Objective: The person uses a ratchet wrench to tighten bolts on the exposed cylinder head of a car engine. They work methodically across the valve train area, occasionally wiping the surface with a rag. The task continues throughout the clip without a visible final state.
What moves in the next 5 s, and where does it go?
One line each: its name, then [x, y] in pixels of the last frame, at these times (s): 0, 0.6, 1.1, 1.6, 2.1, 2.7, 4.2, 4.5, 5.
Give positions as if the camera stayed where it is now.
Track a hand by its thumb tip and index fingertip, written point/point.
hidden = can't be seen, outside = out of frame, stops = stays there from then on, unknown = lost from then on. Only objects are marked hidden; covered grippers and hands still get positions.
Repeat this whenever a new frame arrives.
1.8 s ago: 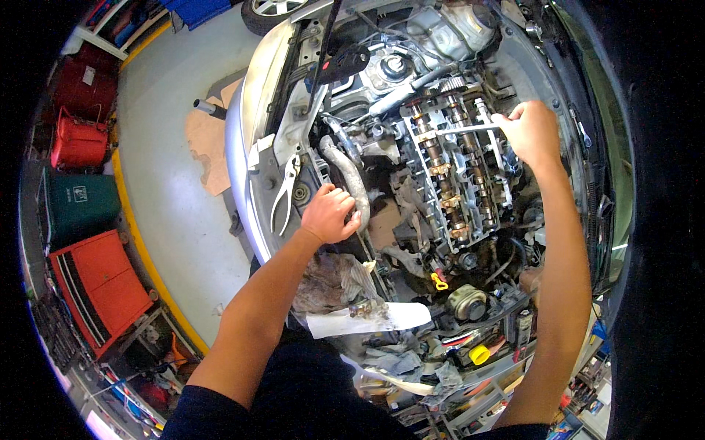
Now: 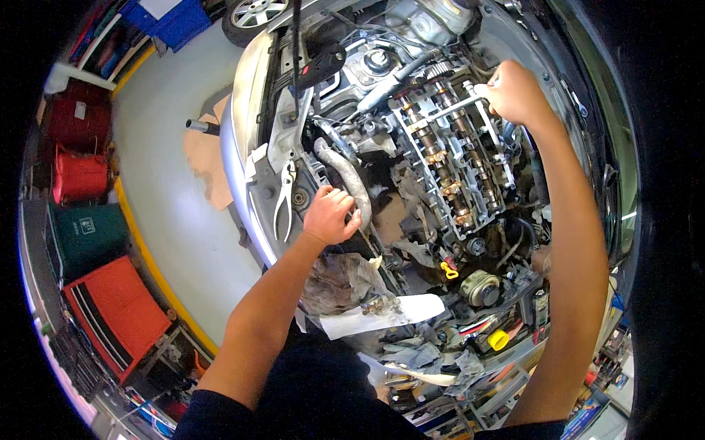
ratchet wrench with long extension bar: [463, 104] [466, 103] [457, 101] [456, 105] [461, 104] [459, 112] [449, 108] stops
right hand: [478, 90]/[493, 96] [477, 90]/[488, 90] [464, 83]/[481, 86] [458, 90]/[483, 87] [461, 91]/[489, 92] [472, 99]/[492, 100] [454, 98]/[478, 97] [451, 101]/[473, 92] [451, 105]/[474, 96]

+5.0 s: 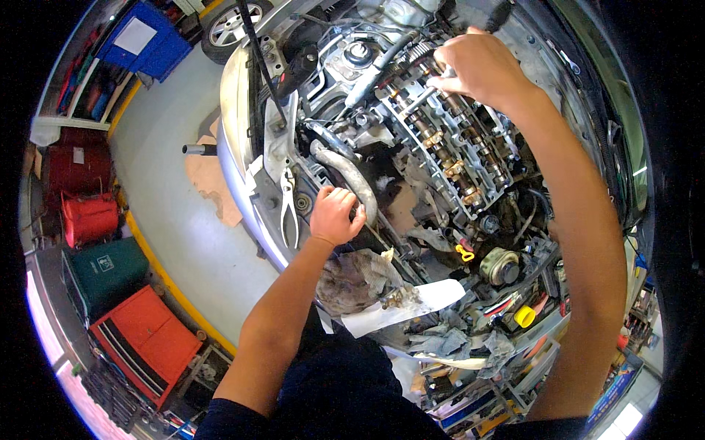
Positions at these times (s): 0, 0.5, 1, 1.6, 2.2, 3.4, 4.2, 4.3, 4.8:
ratchet wrench with long extension bar: [432, 89] [436, 90] [437, 87] [478, 131] [471, 131] [474, 135] [469, 131] stops
right hand: [435, 85]/[457, 71] [433, 87]/[448, 69] [443, 73]/[462, 65] [492, 117]/[511, 122] [483, 119]/[505, 122] [468, 140]/[495, 121] [464, 140]/[494, 124] [471, 147]/[494, 123] [480, 128]/[496, 120]

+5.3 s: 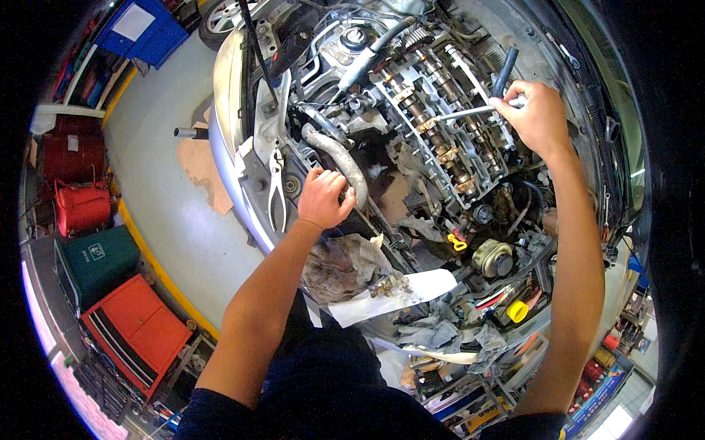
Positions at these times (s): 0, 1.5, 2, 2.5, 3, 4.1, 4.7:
ratchet wrench with long extension bar: [477, 111] [464, 101] [494, 113] [505, 149] [507, 147] [499, 149] [521, 152]
left hand: [352, 191]/[344, 189] [352, 190]/[344, 189] [353, 190]/[343, 191] [351, 190]/[342, 188] [350, 190]/[342, 189] [356, 181]/[355, 175] [525, 174]/[541, 167]
right hand: [493, 101]/[511, 104] [474, 90]/[498, 89] [513, 111]/[526, 108] [520, 147]/[533, 148] [525, 143]/[537, 147] [510, 120]/[491, 143] [457, 115]/[470, 116]

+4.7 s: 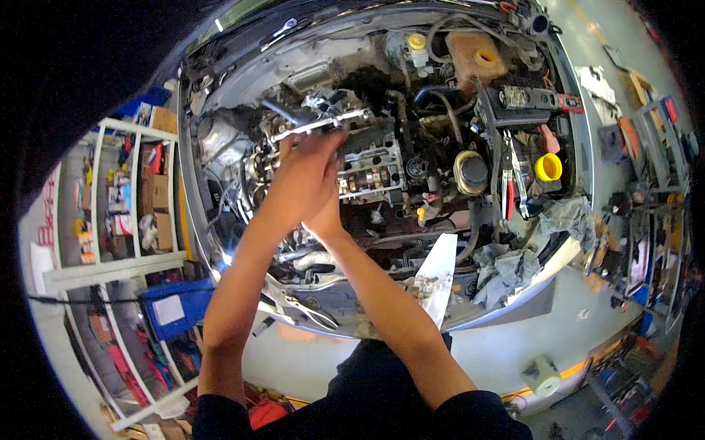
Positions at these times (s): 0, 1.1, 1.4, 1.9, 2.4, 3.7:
ratchet wrench with long extension bar: [331, 143] [299, 179] [302, 177] [300, 169] [302, 191] [332, 169]
left hand: [333, 161]/[337, 136] [273, 173]/[274, 177] [284, 172]/[276, 182] [280, 168]/[270, 174] [286, 187]/[275, 189] [318, 171]/[307, 164]
right hand: [290, 190]/[297, 175] [492, 259]/[497, 254] [511, 255]/[518, 254] stops

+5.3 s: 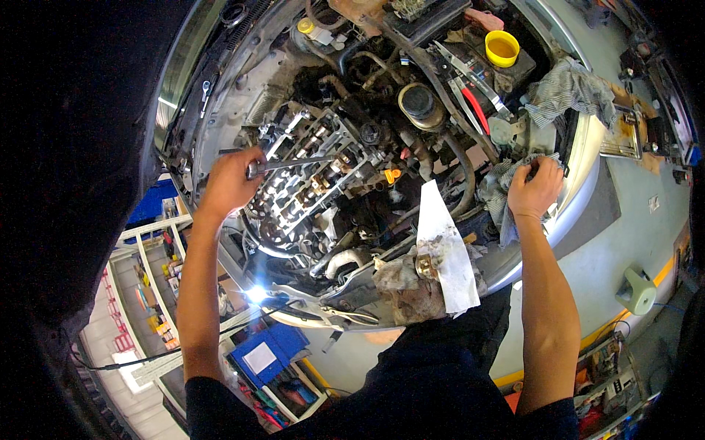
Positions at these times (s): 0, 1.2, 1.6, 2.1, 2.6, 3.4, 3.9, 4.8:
ratchet wrench with long extension bar: [282, 164] [287, 161] [282, 173] [291, 173] [300, 179] [295, 180] [298, 176] [292, 170]
left hand: [264, 169]/[259, 157] [275, 167]/[258, 163] [267, 176]/[253, 180] [276, 174]/[263, 181] [287, 181]/[268, 183] [285, 183]/[268, 185] [284, 173]/[270, 180] [281, 175]/[264, 173]

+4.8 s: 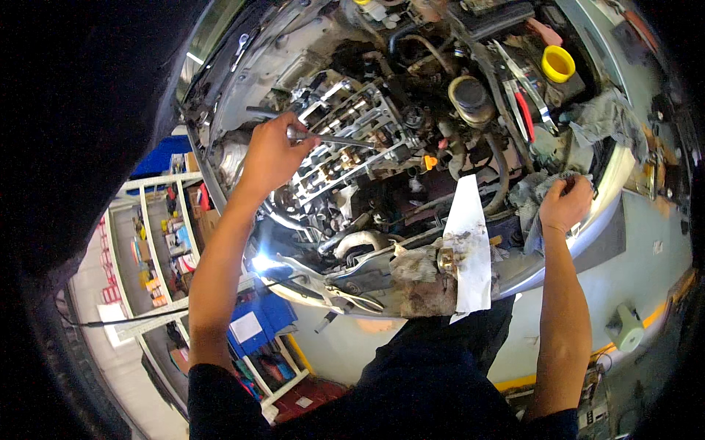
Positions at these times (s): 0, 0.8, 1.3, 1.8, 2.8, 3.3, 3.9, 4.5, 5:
ratchet wrench with long extension bar: [327, 139] [255, 190] [258, 192] [256, 197] [253, 188] [251, 188] [262, 207] [265, 205] [265, 201]
left hand: [315, 142]/[296, 136] [242, 196]/[231, 197] [247, 196]/[235, 198] [238, 195]/[234, 205] [242, 182]/[230, 188] [236, 190]/[222, 195] [249, 207]/[237, 213] stops

